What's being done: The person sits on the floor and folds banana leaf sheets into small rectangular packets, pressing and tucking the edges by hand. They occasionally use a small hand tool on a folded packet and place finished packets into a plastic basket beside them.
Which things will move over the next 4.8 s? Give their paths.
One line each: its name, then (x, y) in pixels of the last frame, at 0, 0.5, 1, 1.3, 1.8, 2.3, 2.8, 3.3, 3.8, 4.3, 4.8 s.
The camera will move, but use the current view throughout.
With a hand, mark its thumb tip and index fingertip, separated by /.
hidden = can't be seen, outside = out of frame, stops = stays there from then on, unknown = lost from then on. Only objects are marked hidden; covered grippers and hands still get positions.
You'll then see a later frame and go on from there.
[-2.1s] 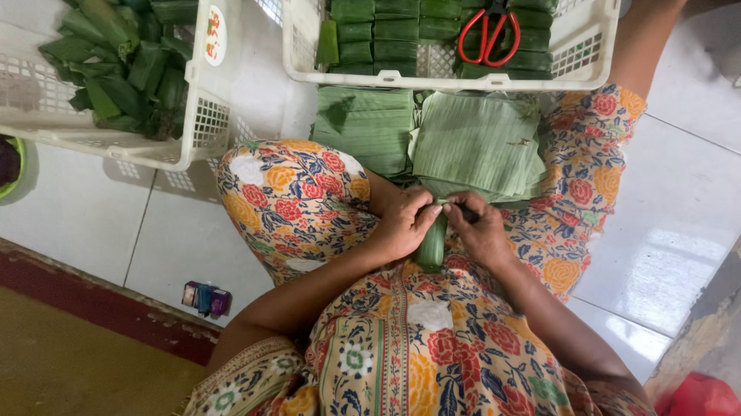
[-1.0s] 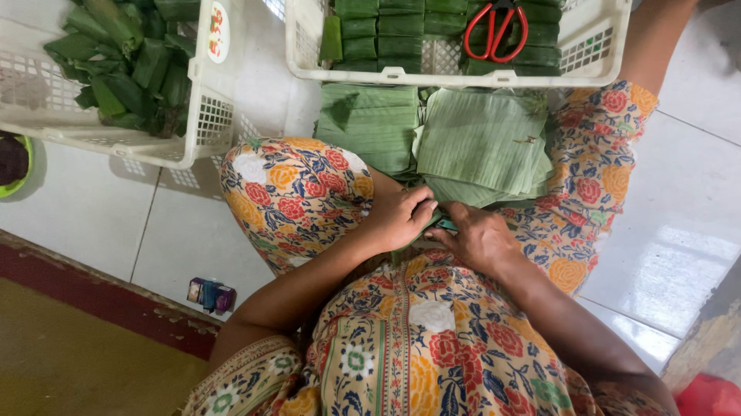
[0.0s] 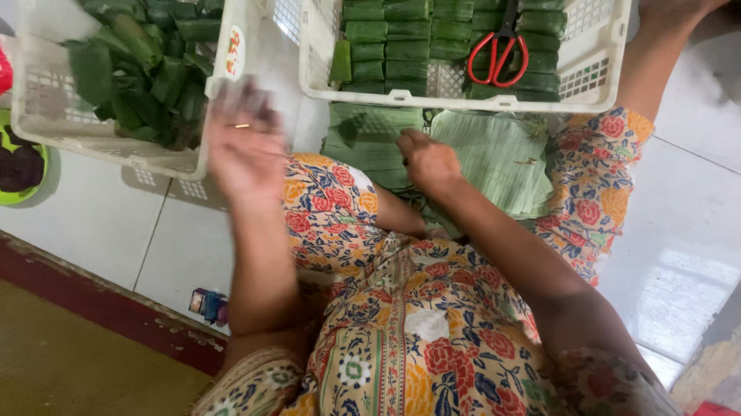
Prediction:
small teal stapler: hidden hidden (506, 155) (498, 155) (492, 170) (533, 156) (523, 156) (486, 160) hidden hidden hidden
creased banana leaf sheet: (370, 141) (389, 142) (455, 108) (440, 124) (428, 135) (471, 136) (463, 156) (452, 134) (392, 113) (396, 114) (384, 105)
left hand: (213, 106)/(224, 81) (386, 69)/(390, 60) (410, 105)/(410, 82) (416, 128)/(427, 107) (370, 122)/(380, 77) (440, 124)/(452, 97) (450, 147)/(443, 153) (456, 143)/(452, 144) (395, 104)/(397, 102) (398, 107)/(401, 105) (382, 98)/(386, 95)
right hand: (412, 158)/(403, 141) (414, 146)/(411, 142) (479, 146)/(481, 146) (477, 145)/(484, 144) (481, 150)/(476, 135) (508, 137)/(509, 135) (507, 129)/(506, 135) (469, 138)/(468, 126) (458, 78)/(451, 69) (445, 99)/(439, 95) (417, 113)/(409, 96)

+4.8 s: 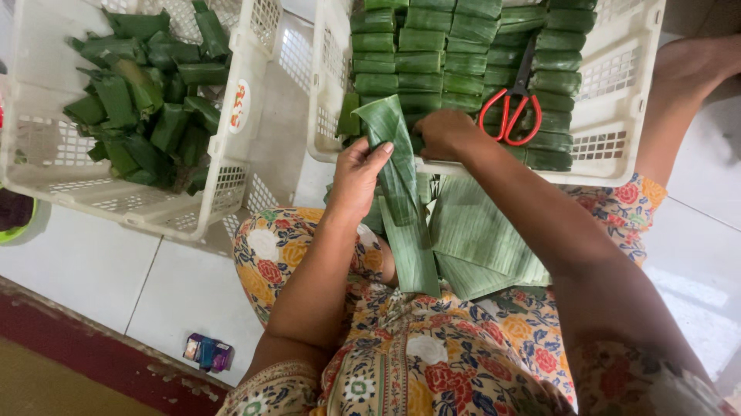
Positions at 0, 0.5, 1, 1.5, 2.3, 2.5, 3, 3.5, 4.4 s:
small teal stapler: hidden hidden (486, 178) (489, 202) (495, 241) (496, 251) (486, 274) (491, 225) (515, 244)
creased banana leaf sheet: (393, 159) (383, 150) (438, 201) (456, 193) (462, 212) (473, 217) (459, 274) (464, 232) (484, 246)
small dark green leaf roll: hidden (442, 127) (444, 184) (459, 196) (459, 220) (471, 223) (460, 277) (465, 234) (486, 249)
banana leaf wrapper sheet: (480, 229) (480, 229) (480, 229) (480, 229) (480, 229) (480, 229) (480, 229) (492, 227) (509, 239)
left hand: (390, 146)/(393, 143) (376, 133)/(379, 136) (426, 160)/(434, 165) (456, 185)/(459, 176) (454, 193)/(446, 197) (462, 215)/(465, 217) (466, 277)/(453, 258) (432, 192)/(427, 181) (451, 207)/(438, 198)
right hand: (423, 154)/(415, 135) (455, 134)/(452, 109) (458, 193)/(453, 166) (477, 233)/(481, 225) (467, 240)/(467, 222) (475, 236)/(482, 213) (468, 285)/(464, 255) (471, 238)/(471, 221) (491, 252)/(492, 233)

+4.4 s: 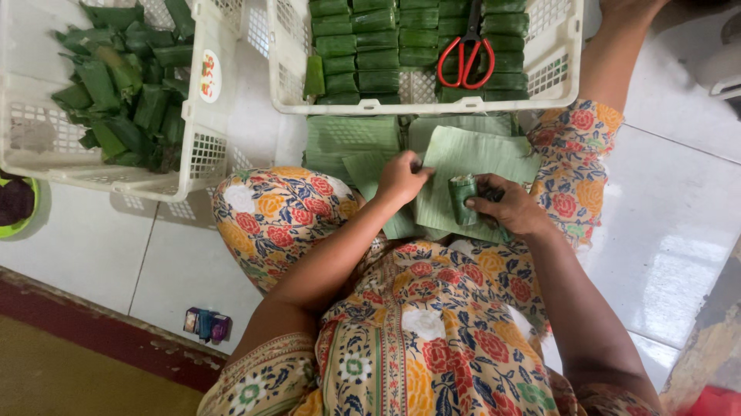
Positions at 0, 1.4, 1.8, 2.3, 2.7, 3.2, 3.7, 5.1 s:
small teal stapler: (492, 194) (479, 200) (450, 214) (460, 216) (467, 230) hidden hidden (450, 232)
banana leaf wrapper sheet: (472, 173) (422, 192) (415, 193) (419, 204) (422, 227) (412, 241) (409, 241) (376, 244)
left hand: (430, 171)/(418, 164) (432, 189)/(428, 181) (437, 199)/(427, 164) (433, 200)/(428, 177) (440, 204)/(435, 185) (425, 203)/(428, 198) (431, 200)/(423, 193) (416, 200)/(421, 209)
right hand: (469, 203)/(470, 188) (457, 191)/(456, 181) (426, 213)/(436, 180) (442, 215)/(447, 191) (447, 193)/(446, 186) (446, 198)/(447, 194) (444, 208)/(442, 200) (432, 233)/(445, 210)

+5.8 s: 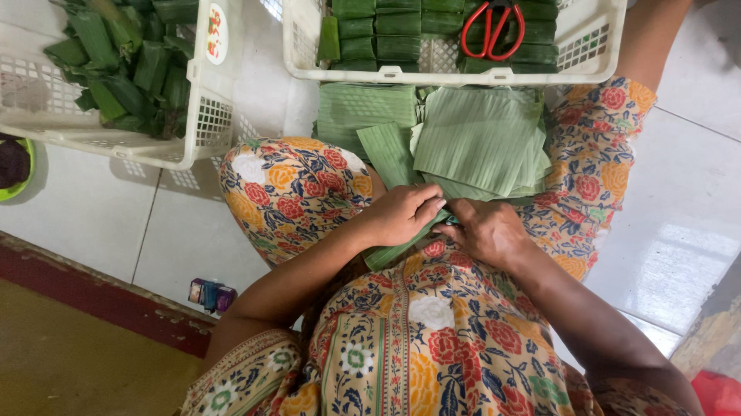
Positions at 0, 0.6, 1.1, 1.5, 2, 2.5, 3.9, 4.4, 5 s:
small teal stapler: (447, 218) (489, 186) (478, 219) (497, 200) (489, 211) (487, 223) (467, 199) (455, 224) (459, 221)
banana leaf wrapper sheet: (405, 239) (420, 213) (439, 169) (450, 220) (443, 238) (444, 236) (425, 220) (423, 230) (420, 229)
left hand: (442, 204)/(436, 202) (431, 171)/(450, 174) (450, 188)/(435, 147) (451, 210)/(450, 175) (446, 213)/(451, 205) (455, 216)/(440, 194) (432, 184)/(437, 192) (445, 208)/(442, 199) (441, 202)/(435, 197)
right hand: (439, 232)/(449, 200) (464, 187)/(472, 160) (458, 222)/(468, 194) (472, 205)/(478, 183) (467, 204)/(467, 198) (461, 220)/(461, 212) (464, 204)/(472, 178) (443, 234)/(453, 194) (446, 235)/(454, 204)

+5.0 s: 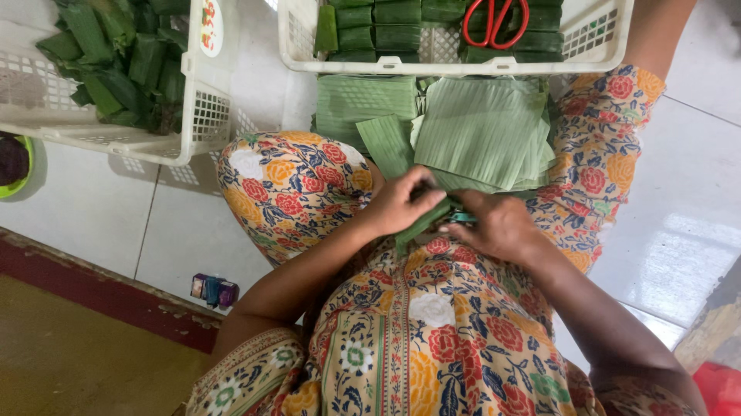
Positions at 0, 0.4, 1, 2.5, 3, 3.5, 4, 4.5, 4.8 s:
small teal stapler: (461, 215) (507, 171) hidden (479, 152) (472, 150) (456, 161) (458, 135) (461, 107) (462, 88)
banana leaf wrapper sheet: (421, 223) (366, 157) (98, 46) stops
rectangular banana leaf piece: (365, 104) (365, 104) (365, 101) (434, 134) (432, 142) (430, 163) (430, 167) (435, 170) (433, 159)
small dark green leaf roll: (397, 38) (397, 38) (397, 38) (397, 38) (397, 38) (397, 38) (397, 38) (395, 38) (419, 58)
left hand: (442, 195)/(436, 190) (371, 149)/(381, 138) (387, 120)/(391, 110) (416, 132)/(408, 114) (416, 128)/(415, 116) (427, 134)/(429, 139) (429, 149)/(432, 145) (435, 152)/(440, 150) (424, 135)/(433, 133)
right hand: (447, 229)/(455, 197) (495, 176)/(502, 157) (392, 194)/(406, 181) (454, 150)/(463, 132) (450, 147)/(462, 124) (435, 154)/(440, 123) (411, 50)/(408, 36) (405, 63)/(405, 36) (449, 97)/(443, 58)

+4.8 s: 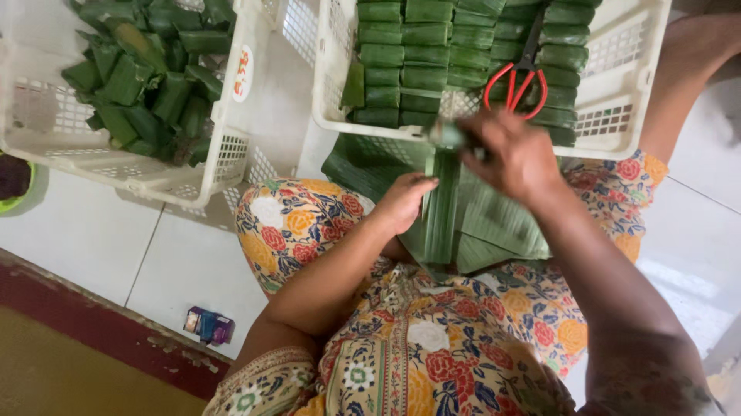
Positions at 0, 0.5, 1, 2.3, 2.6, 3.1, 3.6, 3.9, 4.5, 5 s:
small teal stapler: (480, 153) (485, 193) (488, 229) (484, 226) (503, 197) (506, 233) (498, 222) (505, 219) (499, 239) (489, 249)
rectangular banana leaf piece: (440, 206) (444, 223) (456, 208) (452, 220) (477, 193) (473, 227) (468, 221) (473, 209) hidden hidden
small dark green leaf roll: (452, 136) (443, 214) (459, 221) (456, 226) (482, 199) (481, 234) (476, 229) (481, 217) hidden hidden
banana leaf wrapper sheet: (498, 217) (498, 217) (498, 217) (498, 217) (496, 218) (491, 219) (503, 223) (500, 225) (504, 271) (478, 267)
left hand: (433, 182)/(441, 181) (447, 187)/(453, 186) (456, 195)/(466, 192) (460, 228)/(443, 218) (444, 178)/(438, 165) (435, 210)/(414, 176) (443, 202)/(436, 192) (448, 204)/(452, 197) (471, 242)/(472, 216) (457, 228)/(455, 211)
right hand: (467, 158)/(464, 124) (455, 221)/(460, 202) (472, 217)/(481, 217) (464, 242)/(467, 215) (479, 198)/(485, 188) (480, 232)/(479, 220) (471, 226)/(485, 213) (480, 215)/(494, 211) (472, 238)/(474, 220) (469, 242)/(468, 218)

